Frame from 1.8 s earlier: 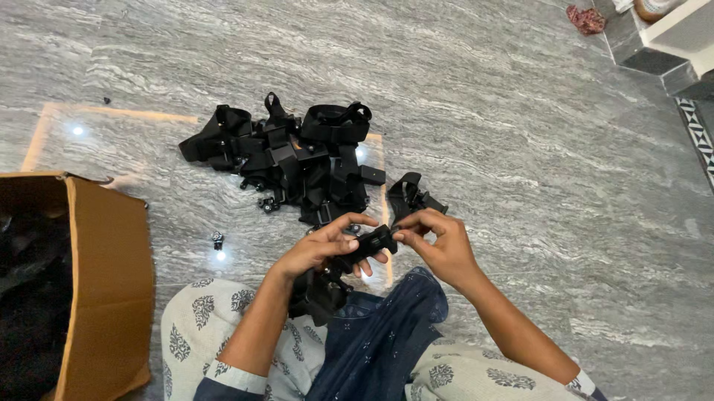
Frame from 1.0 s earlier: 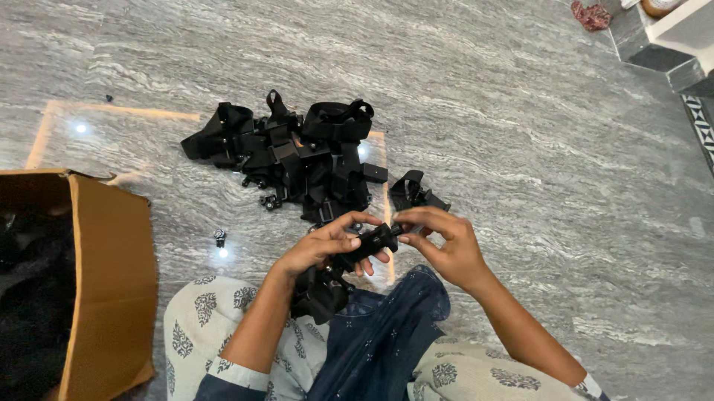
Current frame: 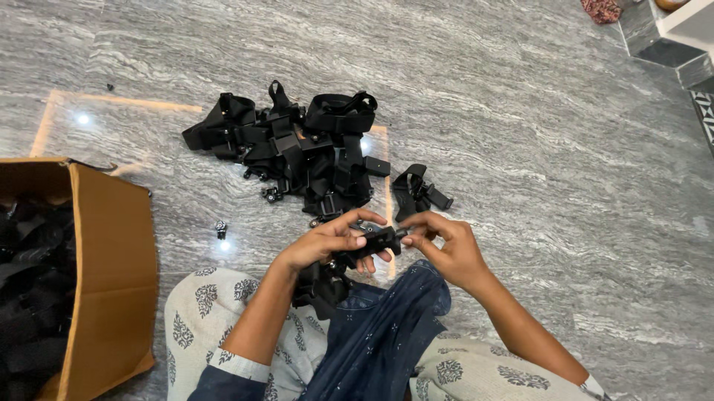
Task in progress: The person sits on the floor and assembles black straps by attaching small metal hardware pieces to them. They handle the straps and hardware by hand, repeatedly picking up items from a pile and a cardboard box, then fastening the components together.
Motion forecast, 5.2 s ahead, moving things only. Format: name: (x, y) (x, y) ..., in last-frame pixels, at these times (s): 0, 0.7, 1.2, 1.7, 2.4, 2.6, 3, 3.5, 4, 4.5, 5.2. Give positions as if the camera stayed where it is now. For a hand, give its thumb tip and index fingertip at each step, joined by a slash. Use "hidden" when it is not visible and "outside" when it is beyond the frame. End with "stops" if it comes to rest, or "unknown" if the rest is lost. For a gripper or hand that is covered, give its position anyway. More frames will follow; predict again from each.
black head strap with phone clamp: (346, 260) (347, 260) (346, 260) (345, 260) (344, 260) (344, 260) (344, 260) (343, 259) (344, 259) (346, 254) (249, 198)
left hand: (364, 240)/(384, 221) (366, 243)/(386, 222) (365, 242)/(385, 216) (364, 240)/(385, 217) (365, 240)/(385, 217) (365, 239)/(384, 215) (364, 240)/(386, 217) (363, 237)/(384, 215) (363, 239)/(383, 222) (365, 235)/(381, 218) (205, 164)/(200, 143)
right hand: (409, 238)/(405, 227) (406, 225)/(407, 235) (405, 242)/(401, 229) (408, 230)/(402, 223) (400, 237)/(399, 227) (403, 242)/(398, 217) (399, 238)/(398, 227) (398, 241)/(395, 224) (394, 234)/(395, 226) (394, 226)/(394, 218) (403, 225)/(401, 219)

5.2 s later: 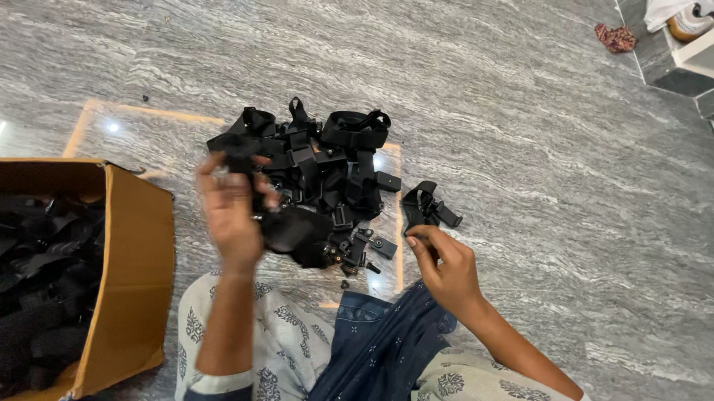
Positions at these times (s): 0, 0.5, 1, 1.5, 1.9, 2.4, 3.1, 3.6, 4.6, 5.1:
black head strap with phone clamp: (268, 206) (354, 240) (366, 248) (370, 246) (371, 254) (374, 254) (378, 254) (376, 252) (387, 239) (385, 237)
left hand: (231, 173)/(227, 154) (335, 199)/(353, 176) (363, 206)/(377, 201) (361, 205)/(378, 198) (371, 212)/(389, 205) (375, 226)/(387, 214) (383, 223)/(393, 210) (380, 216)/(389, 208) (385, 221)/(387, 216) (380, 219)/(388, 219)
right hand: (411, 238)/(410, 232) (406, 231)/(400, 238) (381, 260)/(385, 254) (382, 256)/(388, 241) (380, 265)/(401, 260) (383, 265)/(392, 259) (372, 276)/(389, 254) (390, 256)/(400, 251) (395, 253)/(404, 253) (403, 243)/(403, 240)

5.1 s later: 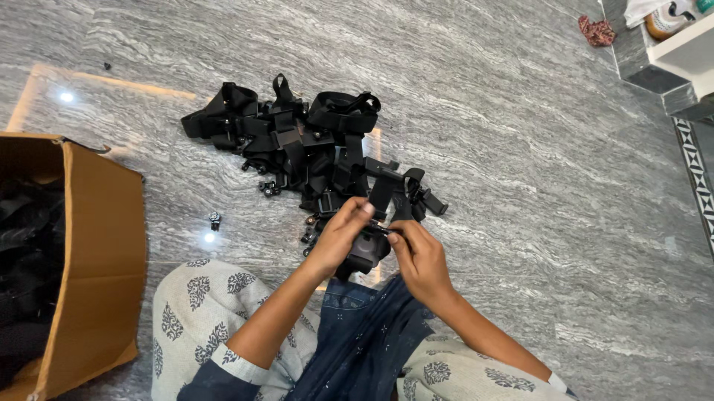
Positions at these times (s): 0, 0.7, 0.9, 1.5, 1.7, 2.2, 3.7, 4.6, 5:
left hand: (367, 207)/(374, 207) (376, 217)/(380, 203) (375, 218)/(377, 200) (374, 216)/(374, 194) (372, 215)/(372, 193) (373, 216)/(373, 192) (368, 212)/(371, 189) (369, 215)/(373, 191) (375, 219)/(377, 192)
right hand: (391, 233)/(391, 229) (391, 237)/(399, 223) (394, 233)/(396, 230) (394, 237)/(400, 225) (398, 229)/(397, 225) (393, 234)/(398, 221) (396, 229)/(396, 218) (397, 231)/(396, 225) (418, 224)/(405, 222)

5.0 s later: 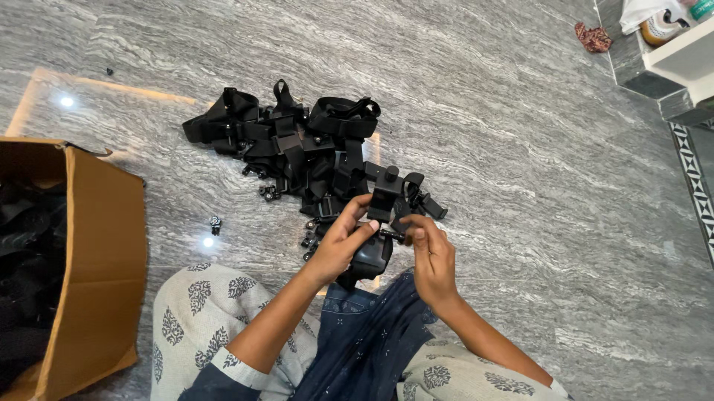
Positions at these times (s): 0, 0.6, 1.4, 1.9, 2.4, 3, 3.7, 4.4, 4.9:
black head strap with phone clamp: (375, 232) (371, 229) (372, 230) (373, 230) (372, 230) (372, 230) (374, 231) (374, 225) (215, 228)
right hand: (419, 228)/(406, 226) (402, 230)/(398, 225) (392, 239)/(395, 227) (391, 241)/(399, 223) (389, 239)/(398, 228) (389, 239)/(395, 227) (388, 238)/(395, 231) (397, 232)/(386, 245) (389, 243)/(379, 261)

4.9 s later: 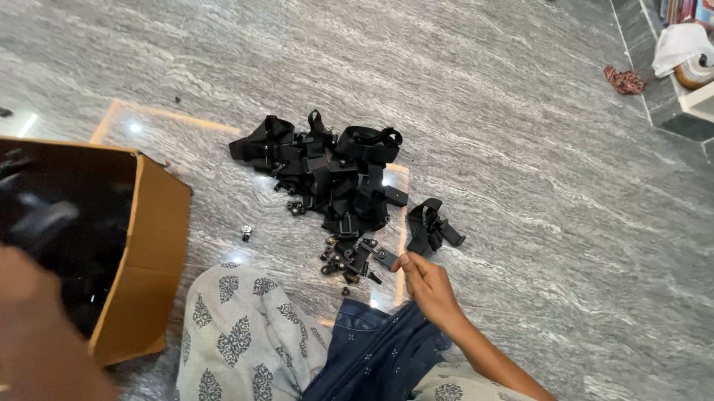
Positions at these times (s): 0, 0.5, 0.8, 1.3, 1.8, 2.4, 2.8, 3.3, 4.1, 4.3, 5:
black head strap with phone clamp: (254, 228) (99, 218) stops
black head strap with phone clamp: (318, 175) (318, 175) (318, 175) (323, 181) (341, 196) (350, 221) (379, 247) (383, 241) (388, 229) (387, 229) (394, 246)
right hand: (403, 256)/(393, 274) (396, 263)/(393, 276) (390, 277)/(390, 282) (390, 286)/(393, 287) (388, 282)/(391, 285) (402, 250)/(404, 244) (394, 258)/(398, 250) (411, 245)/(422, 228) (441, 244)/(445, 222) (439, 244)/(444, 219) (417, 244)/(421, 230)

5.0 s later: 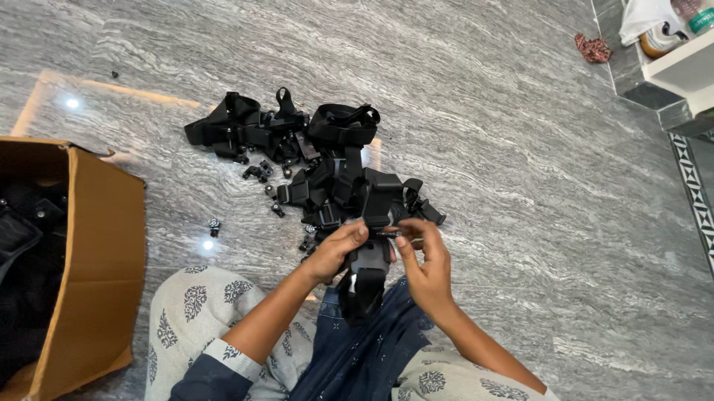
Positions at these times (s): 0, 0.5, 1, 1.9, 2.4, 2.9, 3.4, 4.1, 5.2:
black head strap with phone clamp: (374, 238) (373, 237) (369, 240) (370, 242) (367, 245) (366, 246) (364, 259) (372, 247) (369, 242)
left hand: (364, 227)/(391, 230) (362, 221)/(383, 221) (365, 217)/(380, 210) (377, 236)/(376, 223) (377, 226)/(380, 220) (375, 222)/(384, 219) (383, 269)/(391, 241) (389, 240)/(382, 231) (386, 237)/(370, 236)
right hand: (399, 236)/(403, 220) (392, 239)/(395, 231) (388, 243)/(396, 233) (384, 250)/(387, 262) (381, 250)/(386, 253) (378, 252)/(387, 253) (371, 272)/(370, 286) (379, 260)/(385, 249) (378, 255)/(383, 255)

